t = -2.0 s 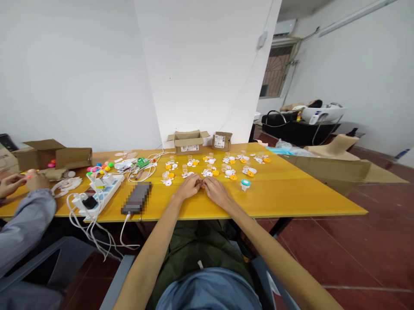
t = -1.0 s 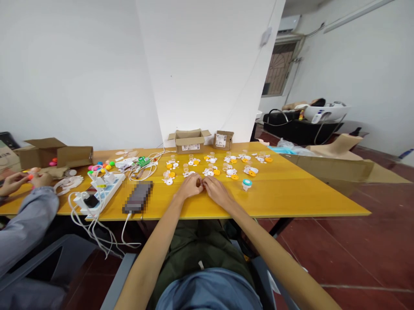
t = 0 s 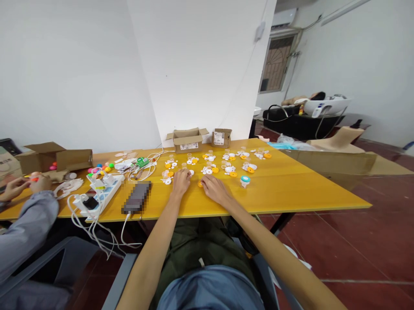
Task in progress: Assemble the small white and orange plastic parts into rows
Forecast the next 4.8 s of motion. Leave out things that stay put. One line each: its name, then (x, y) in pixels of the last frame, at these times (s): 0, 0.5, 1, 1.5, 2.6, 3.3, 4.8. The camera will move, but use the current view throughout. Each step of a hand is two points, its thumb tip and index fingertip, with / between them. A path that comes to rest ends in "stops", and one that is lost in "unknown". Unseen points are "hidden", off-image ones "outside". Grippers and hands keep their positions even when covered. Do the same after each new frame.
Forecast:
left hand: (188, 177)/(192, 177) (189, 178)/(193, 177) (198, 186)/(202, 184) (199, 187)/(202, 185) stops
right hand: (203, 184)/(200, 187) (204, 184)/(200, 185) (205, 184)/(200, 184) (205, 184)/(201, 184) (206, 186)/(202, 186) (208, 184)/(205, 187) (206, 182)/(207, 182)

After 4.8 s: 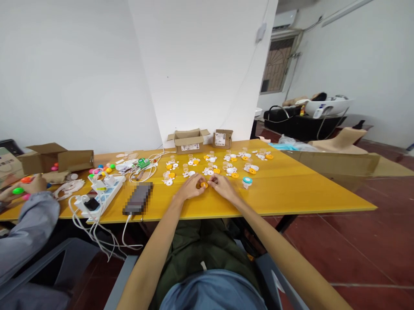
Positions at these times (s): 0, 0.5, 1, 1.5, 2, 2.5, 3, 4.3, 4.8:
small orange plastic part: (204, 184) (205, 186) (194, 171) (193, 173) (198, 172) stops
left hand: (203, 188)/(205, 185) (203, 187)/(204, 188) (194, 168)/(193, 173) (191, 167)/(189, 172) (197, 174)/(196, 176) (197, 173)/(198, 175) (198, 173)/(197, 175) (197, 174)/(198, 176) (196, 176)/(197, 177)
right hand: (207, 183)/(208, 184) (207, 183)/(207, 184) (202, 182)/(201, 183) (196, 175)/(193, 178) (195, 176)/(191, 173) (196, 176)/(192, 172) (197, 175)/(192, 171) (198, 178)/(192, 171) (198, 179)/(190, 173)

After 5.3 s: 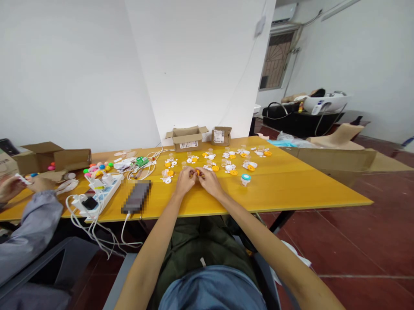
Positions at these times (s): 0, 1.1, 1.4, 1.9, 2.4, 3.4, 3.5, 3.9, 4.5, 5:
left hand: (195, 174)/(196, 175) (194, 175)/(196, 175) (194, 175)/(196, 175) (194, 176)/(196, 175) (194, 174)/(196, 175) (189, 171)/(190, 173) (187, 172)/(188, 173) (185, 176)/(188, 179) (185, 177)/(188, 178) (182, 179)/(186, 177)

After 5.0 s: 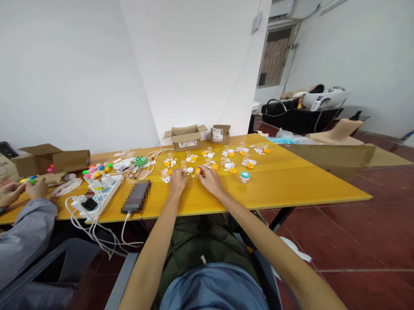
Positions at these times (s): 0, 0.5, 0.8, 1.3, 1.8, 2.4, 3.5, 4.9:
small orange plastic part: (197, 171) (197, 171) (197, 171) (197, 171) (197, 171) (196, 172) (196, 172) (192, 179)
left hand: (182, 178)/(185, 176) (181, 174)/(185, 174) (192, 171)/(194, 172) (194, 173)/(196, 174) (193, 172)/(195, 174) (193, 172)/(196, 173) (193, 171)/(194, 173) (184, 163)/(183, 166)
right hand: (197, 175)/(193, 170) (197, 175)/(192, 170) (197, 175)/(192, 170) (197, 176)/(191, 171) (196, 175)/(191, 170) (195, 175)/(191, 172) (193, 176)/(193, 173) (190, 181)/(190, 181)

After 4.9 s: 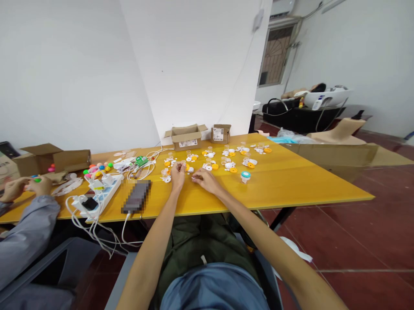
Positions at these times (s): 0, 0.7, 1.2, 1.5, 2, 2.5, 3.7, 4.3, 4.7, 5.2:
left hand: (184, 163)/(184, 166) (184, 172)/(185, 173) (183, 173)/(184, 175) (183, 173)/(184, 174) (182, 172)/(184, 171) (183, 172)/(185, 171) (182, 172)/(186, 171) (184, 172)/(187, 169) stops

